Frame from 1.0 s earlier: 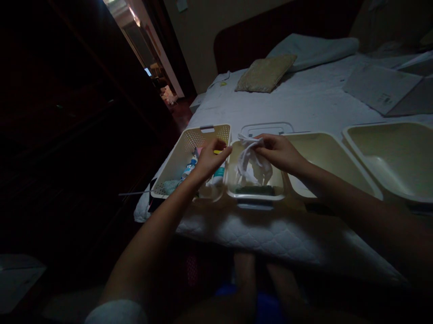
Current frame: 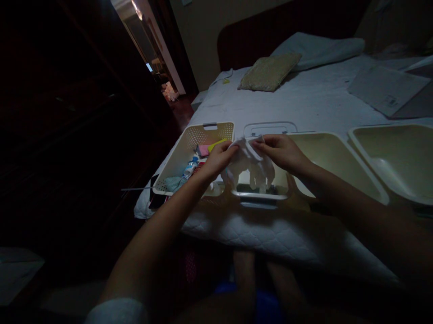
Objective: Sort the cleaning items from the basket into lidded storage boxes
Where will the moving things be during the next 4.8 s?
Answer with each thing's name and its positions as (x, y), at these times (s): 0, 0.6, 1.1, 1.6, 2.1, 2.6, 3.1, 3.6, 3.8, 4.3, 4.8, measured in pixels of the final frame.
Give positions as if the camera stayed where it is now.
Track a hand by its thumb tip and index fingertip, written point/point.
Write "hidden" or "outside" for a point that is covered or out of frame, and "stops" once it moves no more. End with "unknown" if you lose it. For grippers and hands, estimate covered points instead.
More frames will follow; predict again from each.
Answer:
pair of white gloves: (250, 162) (264, 143) (249, 155) (255, 157) (258, 157) (248, 152) (255, 150) (251, 155) stops
left hand: (238, 147)/(241, 152) (221, 140)/(223, 137) (238, 133)/(241, 132) (249, 133)/(252, 130) (252, 141)/(250, 137) (245, 136)/(242, 133) (250, 149)/(248, 145) (245, 148)/(242, 143) (244, 148)/(241, 143) (234, 155)/(239, 153) (243, 151)/(246, 150)
right hand: (250, 144)/(251, 150) (275, 115)/(274, 123) (258, 122)/(254, 132) (257, 124)/(255, 132) (257, 126)/(259, 132) (256, 135)/(258, 127) (259, 140)/(263, 135) (257, 151)/(255, 142) (260, 150)/(257, 142) (268, 149)/(268, 149) (261, 148)/(264, 143)

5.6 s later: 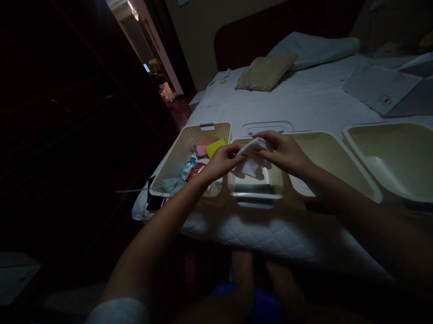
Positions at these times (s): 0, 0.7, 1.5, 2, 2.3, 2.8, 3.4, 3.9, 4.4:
pair of white gloves: (252, 155) (246, 157) (242, 152) (244, 166) (251, 157) (249, 158) (261, 155) (304, 143) (422, 129)
left hand: (247, 158)/(248, 156) (244, 153)/(241, 161) (244, 153)/(245, 151) (238, 154)/(240, 156) (248, 152)/(244, 146) (248, 150)/(244, 151) (263, 164)/(255, 156) (301, 153)/(289, 146) (389, 144)/(368, 141)
right hand: (254, 154)/(251, 142) (256, 152)/(246, 150) (254, 160)/(242, 155) (247, 162)/(244, 147) (247, 164)/(247, 159) (248, 157)/(249, 154) (259, 149)/(265, 148) (298, 142)/(295, 137) (390, 130)/(396, 124)

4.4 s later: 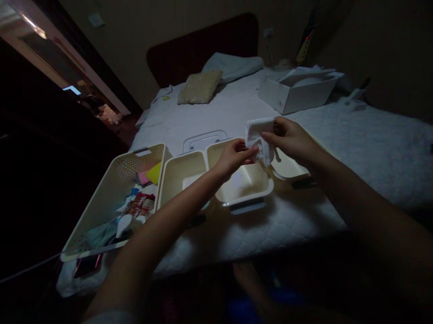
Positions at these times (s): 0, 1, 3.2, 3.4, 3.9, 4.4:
pair of white gloves: (260, 139) (298, 149) (272, 162) hidden hidden hidden
yellow sponge: (155, 173) (155, 173) (155, 173) (155, 173) (150, 175) (144, 178)
left hand: (260, 147)/(252, 146) (288, 191)/(278, 190) (252, 150)/(253, 153) (224, 145)/(226, 147) (151, 164)/(154, 162) (126, 189)/(129, 185)
right hand: (259, 136)/(262, 131) (296, 147)/(297, 144) (261, 135)/(263, 136) (257, 125)/(256, 125) (179, 153)/(180, 146) (145, 175)/(146, 168)

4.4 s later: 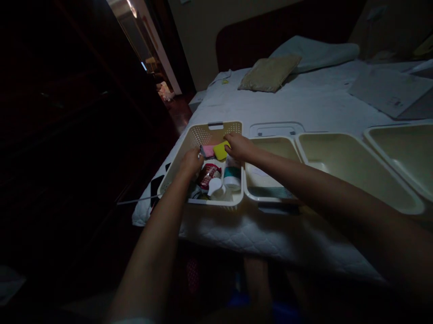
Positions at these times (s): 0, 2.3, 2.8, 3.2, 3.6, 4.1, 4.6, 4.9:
pink cloth with gray trim: (208, 150) hidden (202, 143) (226, 133) (246, 132) (252, 148) (250, 140) (257, 142)
left hand: (201, 156)/(201, 152) (199, 163)/(201, 166) (200, 163)/(200, 166) (205, 152)/(206, 155) (227, 138)/(230, 146) (247, 138)/(243, 142) (242, 121)/(248, 117) (258, 114)/(267, 112)

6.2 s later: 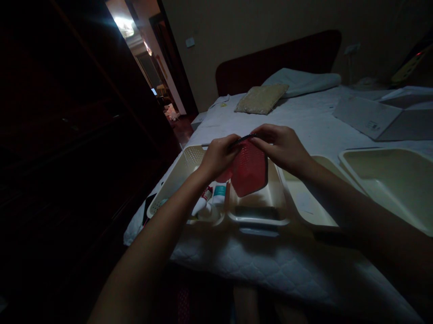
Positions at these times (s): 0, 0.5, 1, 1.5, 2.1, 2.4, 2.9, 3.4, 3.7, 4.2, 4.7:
pink cloth with gray trim: (246, 167) (256, 165) (268, 159) (268, 164) (266, 160) (268, 158) (248, 159) (251, 175) (245, 170) (243, 162) (241, 169)
left hand: (242, 147)/(243, 149) (227, 152)/(221, 156) (212, 144)/(206, 147) (255, 175)/(246, 165) (244, 172)/(246, 167) (231, 169)/(232, 168) (211, 144)/(205, 146) (243, 151)/(236, 152) (243, 151)/(238, 150) (244, 151)/(237, 145) (227, 149)/(226, 144)
right hand: (251, 140)/(248, 138) (277, 126)/(275, 127) (290, 118)/(294, 121) (270, 121)/(270, 123) (273, 120)/(272, 121) (282, 114)/(283, 115) (280, 131)/(284, 133) (249, 150)/(249, 150) (248, 160)/(238, 151) (248, 179)/(234, 148) (255, 157)/(254, 145)

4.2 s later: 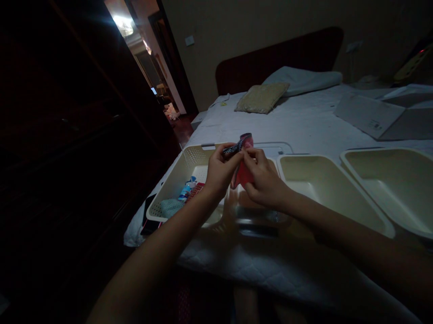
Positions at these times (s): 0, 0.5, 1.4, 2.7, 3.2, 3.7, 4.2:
pink cloth with gray trim: (242, 164) (241, 170) (255, 170) (246, 171) stops
left hand: (243, 152)/(236, 146) (226, 150)/(225, 145) (251, 149)/(249, 151) (245, 154)/(239, 154) (241, 148)/(238, 151) (246, 154)/(241, 151) (243, 151)/(239, 152)
right hand: (247, 180)/(233, 149) (254, 158)/(253, 146) (269, 130)/(260, 139) (252, 160)/(253, 149) (252, 167)/(253, 143) (258, 159)/(260, 146) (258, 162)/(256, 153)

